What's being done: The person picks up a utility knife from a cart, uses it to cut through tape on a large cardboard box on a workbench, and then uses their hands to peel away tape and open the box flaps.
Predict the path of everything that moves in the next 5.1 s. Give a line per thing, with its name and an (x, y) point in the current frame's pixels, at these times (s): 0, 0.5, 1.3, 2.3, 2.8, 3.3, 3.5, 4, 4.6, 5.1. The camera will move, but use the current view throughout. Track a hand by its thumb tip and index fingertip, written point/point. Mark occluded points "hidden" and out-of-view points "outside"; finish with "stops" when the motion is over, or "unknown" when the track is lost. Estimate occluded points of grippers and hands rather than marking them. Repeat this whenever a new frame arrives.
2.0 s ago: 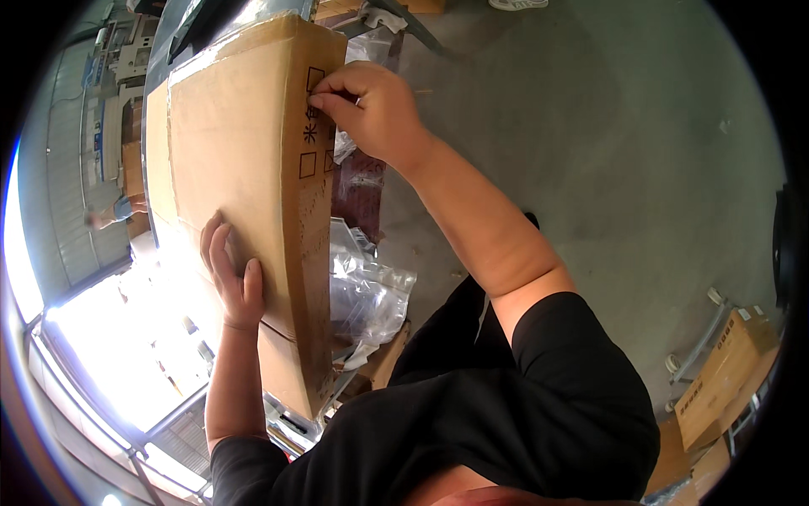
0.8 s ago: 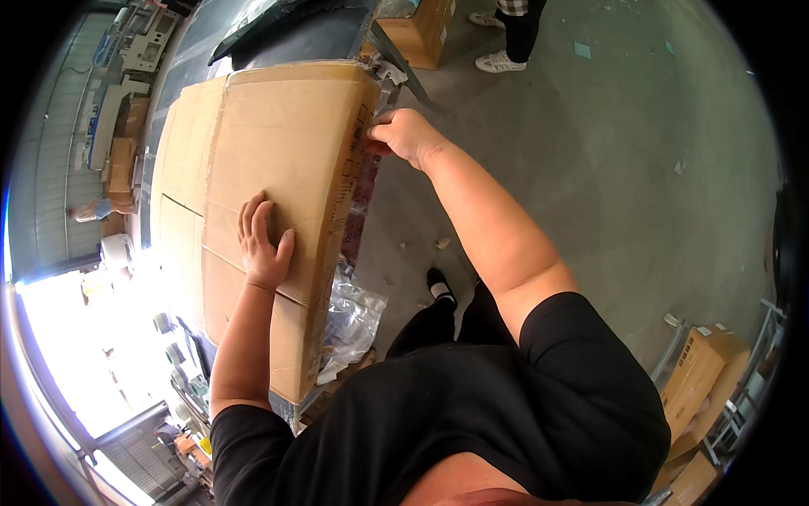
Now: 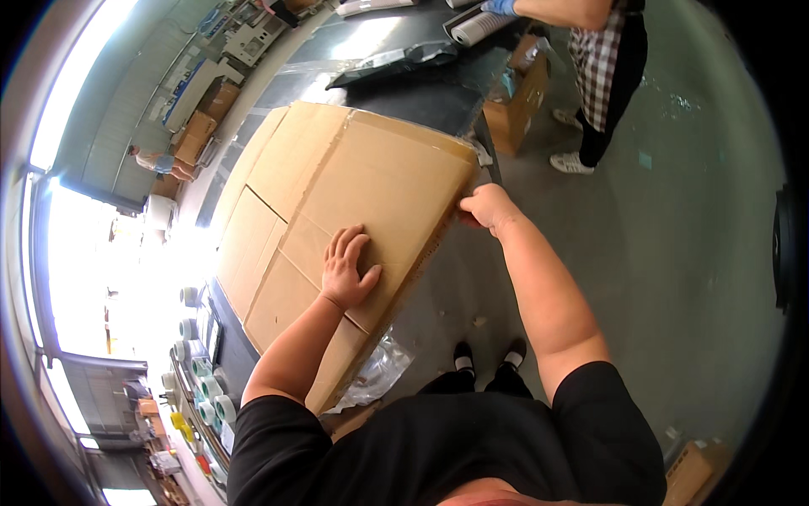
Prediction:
large flat cardboard box: (329, 234) (329, 234) (329, 234) (329, 234) (329, 234) (329, 234) (329, 234) (329, 234) (345, 230) (348, 226)
left hand: (376, 270)/(366, 238) (382, 267)/(371, 236) (370, 270)/(364, 238) (359, 278)/(357, 243) unknown
right hand: (459, 204)/(460, 207) (467, 203)/(469, 204) (481, 230)/(483, 238) (447, 219)/(451, 214) (452, 229)/(457, 223) (459, 235)/(460, 229) (463, 251)/(460, 243) (483, 249)/(484, 241) (467, 183)/(471, 176) (453, 211)/(455, 208)

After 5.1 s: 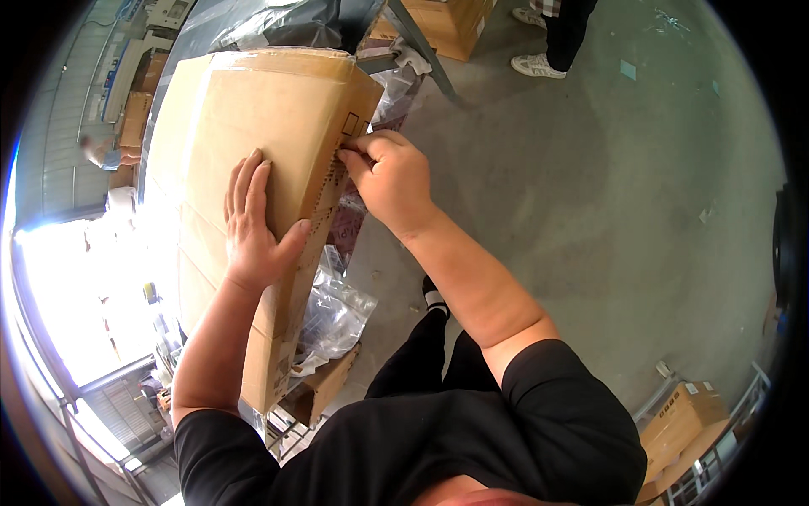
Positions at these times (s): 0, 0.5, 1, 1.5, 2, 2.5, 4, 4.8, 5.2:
large flat cardboard box: (247, 190) (247, 190) (247, 190) (247, 190) (247, 190) (247, 190) (228, 210) (235, 183) (219, 199)
gray plastic-wrapped parcel: (284, 28) (284, 28) (284, 28) (284, 28) (284, 28) (284, 28) (284, 28) outside (240, 1)
curled piece of brown tape: (348, 137) (336, 144) (364, 135) (376, 127) (382, 133) (381, 142) hidden hidden hidden
right hand: (346, 152)/(351, 146) (355, 144)/(366, 146) (370, 141)/(373, 143) (377, 133)/(378, 136) (413, 170)/(410, 181) (367, 138)/(368, 107) (349, 173)/(365, 176) outside (229, 35)/(220, 17)

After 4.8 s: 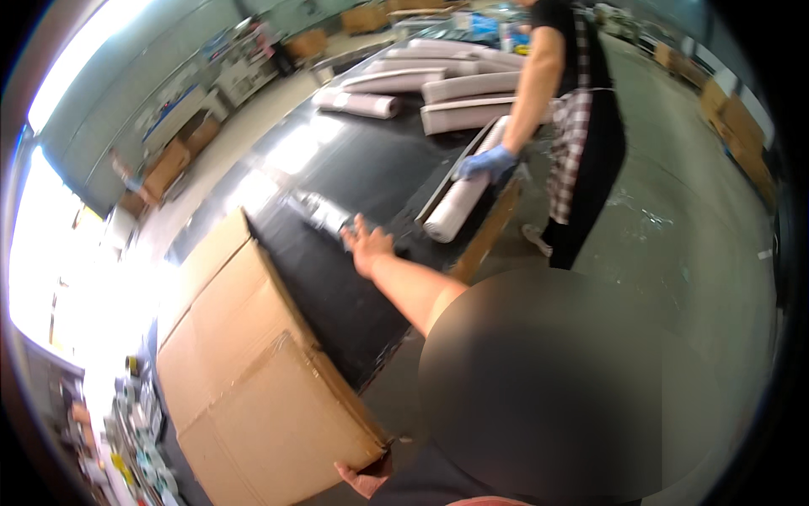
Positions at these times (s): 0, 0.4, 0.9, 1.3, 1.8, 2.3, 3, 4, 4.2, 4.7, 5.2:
large flat cardboard box: (259, 379) (236, 374) (229, 375) (238, 374) (232, 420) (231, 408) (231, 473) (231, 473) (243, 438) (240, 426) (240, 426)
black utility knife: hidden hidden hidden hidden (188, 495) (185, 477) outside outside outside (307, 503) (307, 505)
gray plastic-wrapped parcel: (329, 218) (262, 188) (272, 416) stops
left hand: (334, 467)/(341, 444) (341, 487)/(346, 477) (349, 502)/(347, 487) outside/(318, 504) (233, 500)/(236, 492) (193, 474)/(195, 482) outside outside (257, 451)/(236, 416) (277, 461)/(263, 432) (276, 460)/(263, 434)
right hand: (360, 245)/(347, 228) (276, 231)/(273, 205) (235, 243)/(236, 252) (275, 250)/(271, 254) (341, 330)/(321, 319) (344, 398)/(316, 373) outside outside (329, 496)/(330, 482) (311, 482)/(319, 461) (308, 482)/(308, 463)

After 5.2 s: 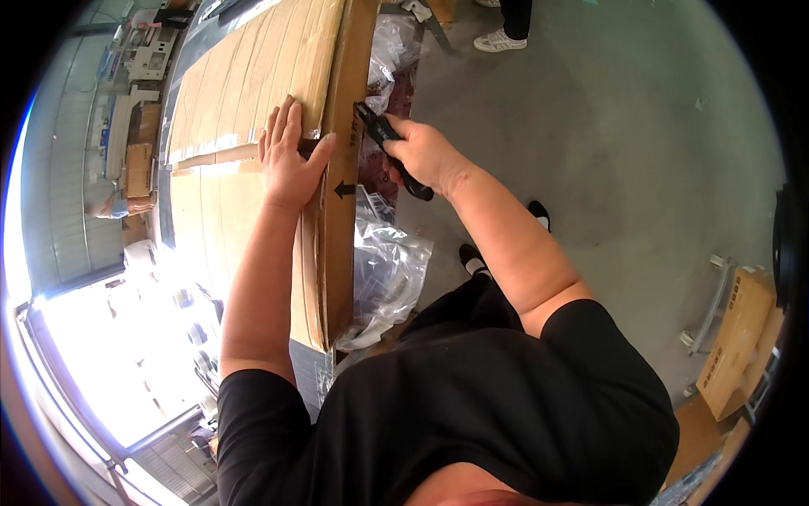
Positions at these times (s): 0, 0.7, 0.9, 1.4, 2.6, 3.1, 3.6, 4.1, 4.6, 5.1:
black utility knife: (392, 149) (417, 134) (405, 113) (396, 111) (394, 144) (399, 164) (397, 164) (397, 156) (386, 158) (394, 158)
left hand: (327, 139)/(295, 104) (325, 143)/(293, 105) (317, 149)/(289, 111) (318, 155)/(289, 113) (318, 154)/(291, 112) (316, 149)/(289, 110) (316, 152)/(292, 111) (316, 154)/(290, 111) (309, 155)/(291, 111) (315, 152)/(289, 111)
right hand: (385, 146)/(372, 123) (415, 161)/(406, 125) (409, 138)/(397, 108) (400, 135)/(382, 110) (387, 158)/(385, 132) (398, 187)/(389, 151) (416, 189)/(390, 165) (405, 182)/(386, 153) (408, 182)/(380, 158) (408, 186)/(384, 159)

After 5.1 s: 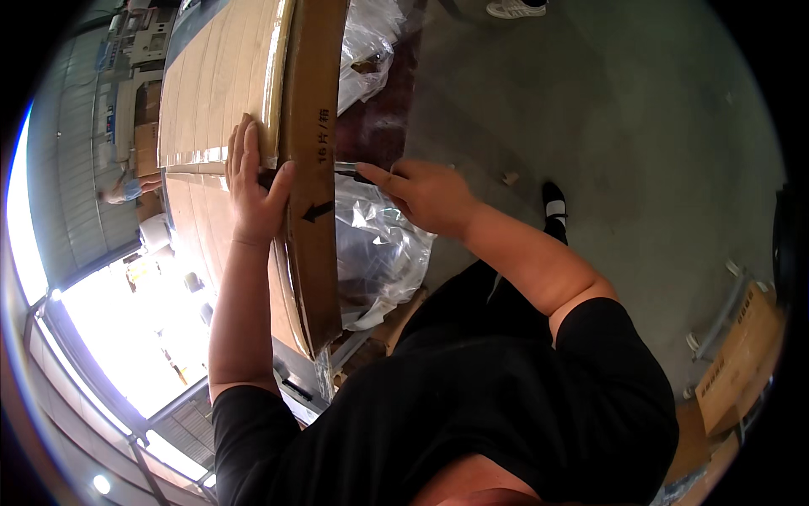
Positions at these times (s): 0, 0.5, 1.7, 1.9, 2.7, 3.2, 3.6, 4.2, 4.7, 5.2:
black utility knife: (368, 176) (364, 182) (336, 164) (234, 219) (238, 209) stops
left hand: (288, 165)/(254, 124) (285, 172)/(254, 128) (272, 181)/(229, 137) (256, 237)/(251, 179) (212, 205)/(229, 174) stops
right hand: (393, 194)/(362, 170) (393, 199)/(346, 178) (353, 205)/(334, 142) (272, 258)/(236, 201) (333, 169)/(339, 166) (335, 167)/(338, 164) (339, 169)/(339, 167) (339, 166)/(341, 160) (344, 175)/(339, 168) (348, 158)/(349, 148)

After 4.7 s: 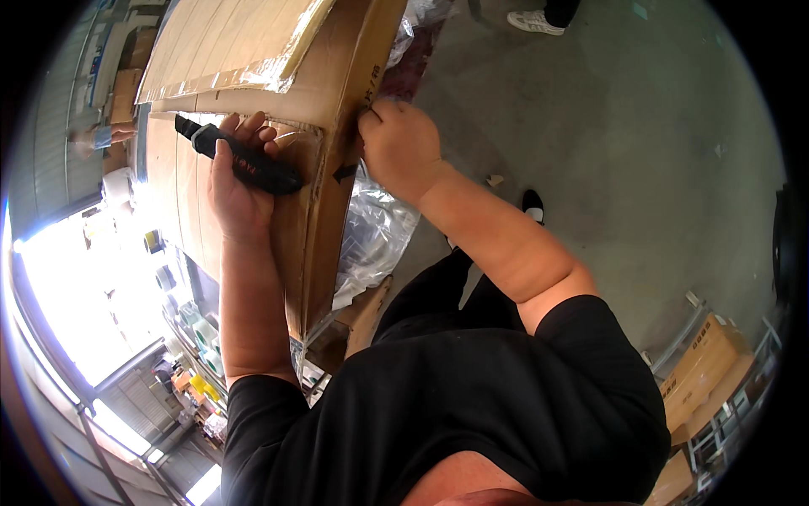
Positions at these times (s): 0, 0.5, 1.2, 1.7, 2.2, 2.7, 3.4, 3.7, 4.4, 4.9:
large flat cardboard box: (265, 108) (265, 108) (265, 108) (265, 108) (265, 108) (265, 108) (249, 105) (248, 94) (259, 127) (260, 114)
black utility knife: (243, 157) (241, 157) (243, 161) (239, 163) (238, 167) (238, 170) (315, 329) (296, 327) (150, 257) (332, 264)
narrow strip of tape: (370, 96) (372, 105) (381, 93) (386, 88) (399, 85) (430, 114) hidden hidden hidden hidden
right hand: (370, 140)/(367, 132) (380, 124)/(382, 114) (396, 105)/(396, 103) (406, 100)/(409, 97) (419, 99)/(423, 99) (437, 131)/(449, 130) outside outside (400, 326)/(387, 292) (394, 217)/(360, 256)

